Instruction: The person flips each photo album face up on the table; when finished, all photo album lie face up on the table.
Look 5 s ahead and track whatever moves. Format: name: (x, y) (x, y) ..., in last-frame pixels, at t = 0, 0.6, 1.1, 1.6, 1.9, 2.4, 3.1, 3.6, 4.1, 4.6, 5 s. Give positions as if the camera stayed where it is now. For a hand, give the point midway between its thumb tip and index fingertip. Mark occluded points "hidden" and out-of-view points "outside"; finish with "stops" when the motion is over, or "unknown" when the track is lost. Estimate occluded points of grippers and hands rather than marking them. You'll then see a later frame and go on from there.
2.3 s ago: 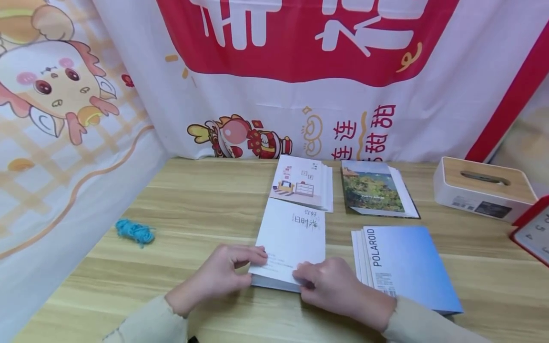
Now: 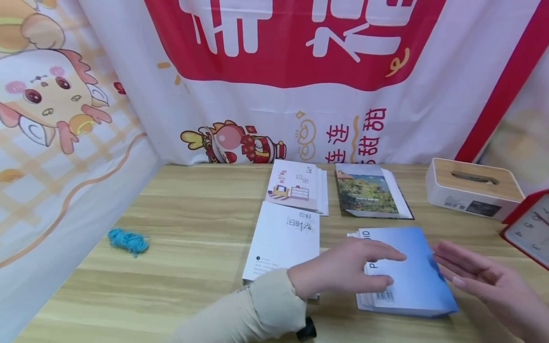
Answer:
blue Polaroid photo album: (401, 270) (401, 270) (401, 268) (402, 268) (400, 266) (401, 258) (392, 246) (381, 244) (370, 246) stops
left hand: (394, 268) (428, 288) (440, 296) (439, 311) (428, 302) (431, 292) (422, 265) (390, 259) (362, 262) (353, 264) (355, 258)
right hand: (435, 255) (440, 277) (440, 292) (437, 294) (436, 293) (435, 283) (427, 269) (400, 268) (379, 270) (373, 271) (373, 270)

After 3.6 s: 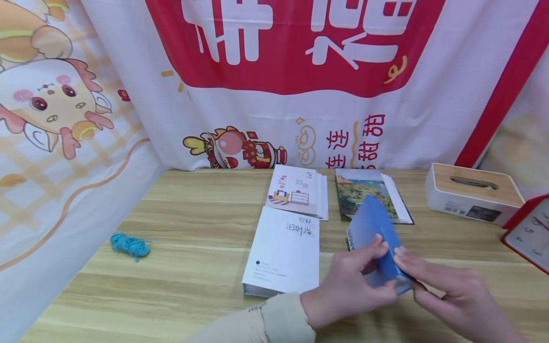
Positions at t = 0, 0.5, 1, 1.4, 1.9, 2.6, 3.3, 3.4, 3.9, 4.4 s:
blue Polaroid photo album: (377, 247) (367, 249) (366, 248) (366, 247) (358, 248) (343, 244) (343, 247) (346, 248) (366, 255) (376, 262)
left hand: (389, 263) (360, 266) (351, 268) (353, 262) (365, 271) (365, 264) (367, 265) (367, 265) (368, 269) (368, 286)
right hand: (398, 272) (376, 273) (371, 275) (371, 274) (369, 260) (362, 276) (377, 272) (382, 271) (398, 271) (404, 290)

